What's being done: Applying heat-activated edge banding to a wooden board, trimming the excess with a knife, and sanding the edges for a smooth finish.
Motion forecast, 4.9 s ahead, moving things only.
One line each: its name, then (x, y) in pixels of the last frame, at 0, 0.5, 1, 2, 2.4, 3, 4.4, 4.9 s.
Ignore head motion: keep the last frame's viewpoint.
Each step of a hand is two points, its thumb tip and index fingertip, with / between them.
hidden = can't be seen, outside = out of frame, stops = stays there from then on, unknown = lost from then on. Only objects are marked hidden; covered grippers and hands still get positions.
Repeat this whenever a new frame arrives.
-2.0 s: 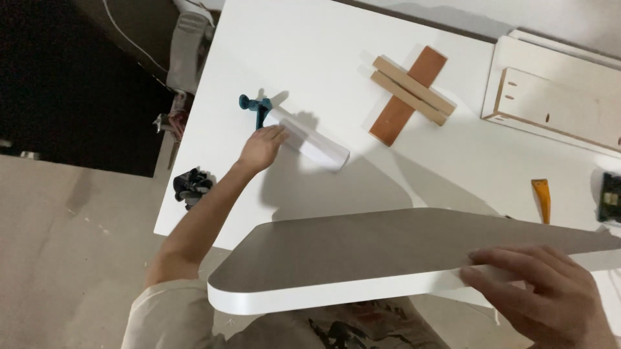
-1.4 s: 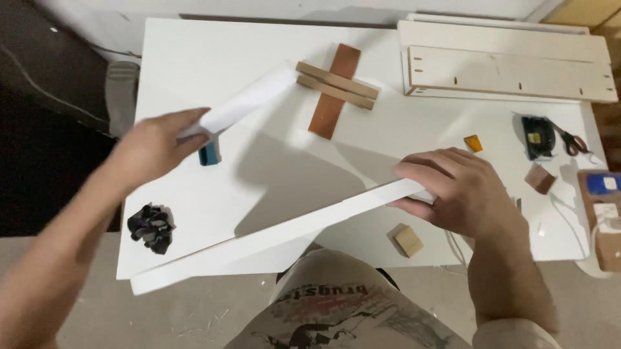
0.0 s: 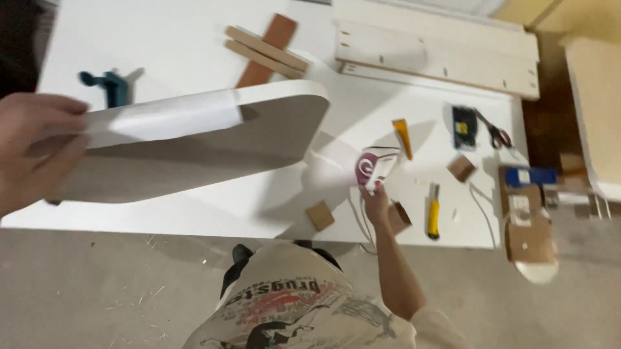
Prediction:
grey wood-grain board with white edge banding: (184, 143) (123, 167) (82, 177) (54, 174) (52, 175) (63, 175) (97, 143) (149, 139)
folded white paper sheet: (165, 118) (152, 125) (119, 130) (107, 124) (92, 132) (102, 123) (126, 76) (101, 68)
white and purple clothes iron: (376, 167) (403, 58) (156, 86) (217, 78) (146, 86) (169, 77) (478, 109) (378, 158)
left hand: (85, 139)/(85, 124) (84, 137)/(89, 124) (92, 132)/(68, 137) (76, 135)/(55, 137) (69, 132)/(40, 141) (74, 128)/(53, 134) (11, 78)/(45, 68) (27, 74)/(17, 102)
right hand: (361, 186)/(368, 185) (405, 33)/(392, 23) (118, 55)/(180, 38) (228, 76)/(257, 19) (157, 85)/(174, 27) (182, 77)/(181, 10) (477, 124)/(495, 125) (372, 172)/(387, 159)

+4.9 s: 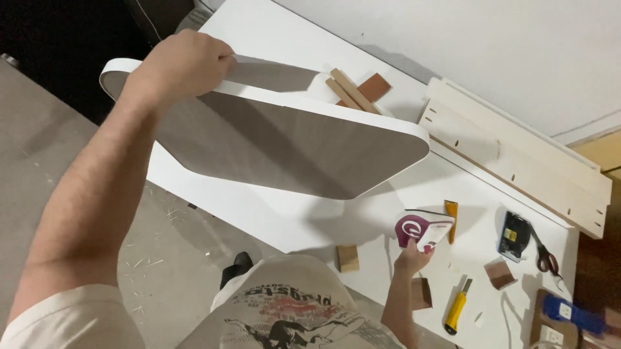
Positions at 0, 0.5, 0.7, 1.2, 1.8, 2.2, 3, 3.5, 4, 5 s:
grey wood-grain board with white edge banding: (267, 136) (268, 140) (261, 137) (242, 128) (240, 119) (236, 123) (234, 124) (238, 124) (237, 123) (243, 129)
folded white paper sheet: (274, 76) (280, 72) (279, 65) (275, 57) (267, 47) (267, 53) (268, 55) (272, 56) (273, 54) (277, 62)
small light wooden block: (347, 258) (347, 258) (351, 251) (356, 118) (300, 111) (295, 114) (307, 116) (300, 124) stops
left hand: (218, 60)/(203, 76) (223, 61)/(210, 81) (224, 60)/(217, 81) (221, 67)/(222, 79) (212, 81)/(220, 90) (210, 84)/(217, 91) (205, 88)/(212, 95) (212, 88)/(219, 94) (213, 82)/(220, 90) (217, 88)/(221, 95)
right hand: (412, 239)/(430, 234) (377, 249)/(388, 259) (341, 248)/(359, 251) (351, 148)/(345, 101) (295, 142)/(304, 105) (291, 145)/(299, 104) (305, 147)/(319, 108) (288, 149)/(307, 112) (288, 150)/(306, 108) (287, 149)/(298, 105)

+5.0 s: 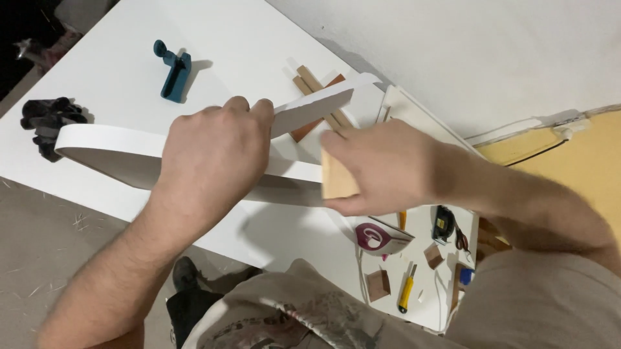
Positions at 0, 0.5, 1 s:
small light wooden block: (338, 176) (335, 178) (310, 176)
right hand: (326, 203)/(329, 150) (329, 206)/(333, 153) (309, 206)/(318, 155)

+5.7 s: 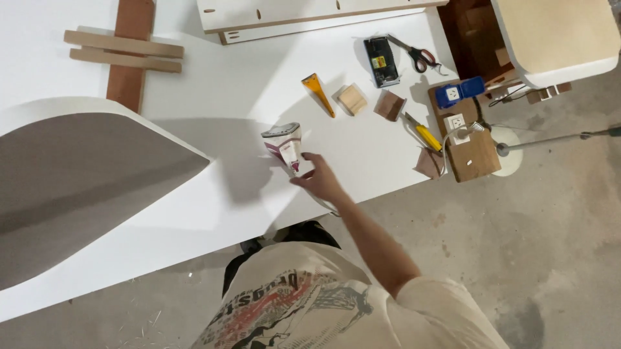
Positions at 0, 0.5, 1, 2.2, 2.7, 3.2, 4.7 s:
grey wood-grain board with white edge banding: hidden hidden (8, 206) hidden (42, 278) (57, 303) (90, 290)
folded white paper sheet: hidden hidden outside (309, 61) stops
white and purple clothes iron: (288, 150) (371, 146) (404, 135) stops
cross-shaped wooden stand: (126, 51) (126, 51) (126, 51) (126, 51) (126, 51) (126, 51) (183, 168)
right hand: (293, 182)/(305, 155) (367, 163)/(376, 159) (290, 149)/(291, 158) (246, 86)/(233, 76) (169, 200)/(161, 191) (179, 278)/(174, 254) (187, 198)/(201, 168)

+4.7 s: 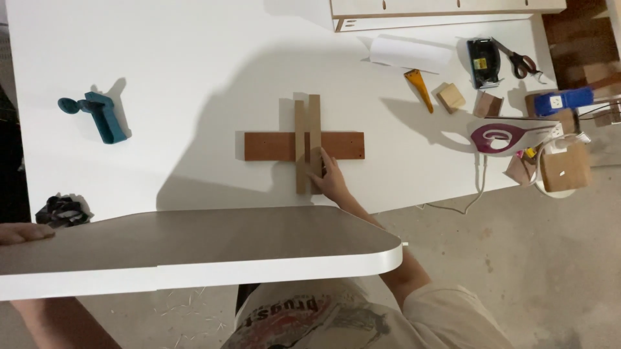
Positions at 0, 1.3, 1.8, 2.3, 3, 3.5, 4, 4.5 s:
grey wood-grain board with white edge banding: (204, 247) (307, 161) (305, 160) (305, 160) (297, 159) stops
orange razor scraper: (418, 88) (418, 88) (418, 88) (418, 88) (424, 84) (411, 163) stops
left hand: (18, 260)/(23, 239) (233, 152)/(214, 166) (231, 147)/(229, 167) (230, 164)/(220, 178) (342, 143)/(313, 128) (344, 141)/(314, 126) stops
right hand: (308, 173)/(322, 148) (386, 139)/(396, 147) (383, 133)/(392, 142) (408, 137)/(402, 155) (426, 92)/(433, 88) (416, 168)/(413, 159) stops

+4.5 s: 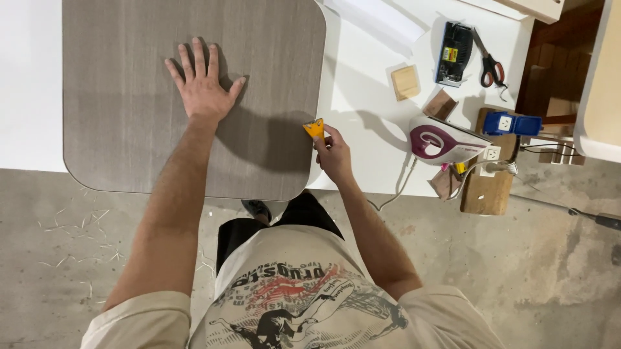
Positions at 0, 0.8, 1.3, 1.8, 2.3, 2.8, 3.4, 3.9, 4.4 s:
orange razor scraper: (315, 130) (315, 124) (317, 118) (317, 111) (318, 102) (319, 91) (323, 82) (328, 71) (328, 59)
right hand: (317, 137)/(318, 125) (318, 131)/(319, 120) (319, 126)/(321, 115) (322, 120)/(324, 109) (323, 111)/(324, 100) (324, 100)/(325, 90) (326, 89)/(326, 81) (332, 80)/(334, 71) (334, 69)/(336, 60)

